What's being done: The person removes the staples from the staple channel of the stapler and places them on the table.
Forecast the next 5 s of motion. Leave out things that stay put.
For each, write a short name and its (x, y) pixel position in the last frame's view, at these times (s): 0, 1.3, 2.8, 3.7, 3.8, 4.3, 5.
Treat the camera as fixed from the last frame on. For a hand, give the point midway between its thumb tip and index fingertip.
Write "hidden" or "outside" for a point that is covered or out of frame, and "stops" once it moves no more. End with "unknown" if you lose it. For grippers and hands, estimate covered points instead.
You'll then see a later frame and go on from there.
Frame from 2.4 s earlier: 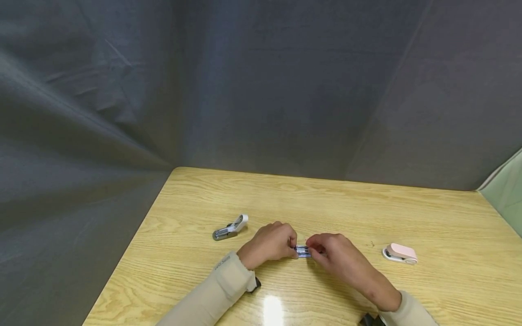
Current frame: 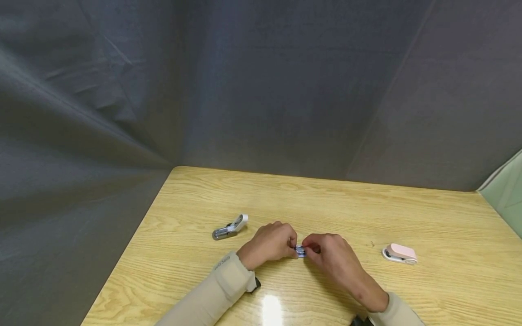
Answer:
small silver strip of staples: (302, 249) (302, 249) (313, 275) stops
right hand: (309, 249) (312, 248) (321, 277) (322, 277) (322, 277) (331, 276) (370, 278)

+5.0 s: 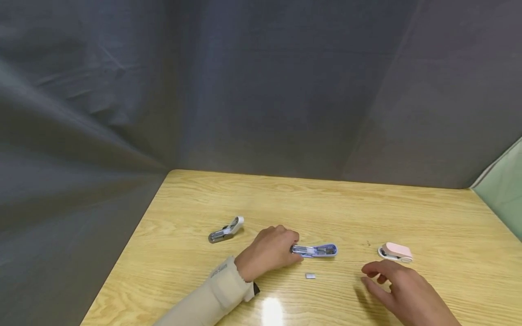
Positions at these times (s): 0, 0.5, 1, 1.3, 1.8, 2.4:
left hand: (303, 257) (337, 273) (373, 284) (393, 270) (389, 257) (381, 246)
right hand: (367, 278) (387, 277) (402, 271) (404, 264) (403, 252) (398, 248)

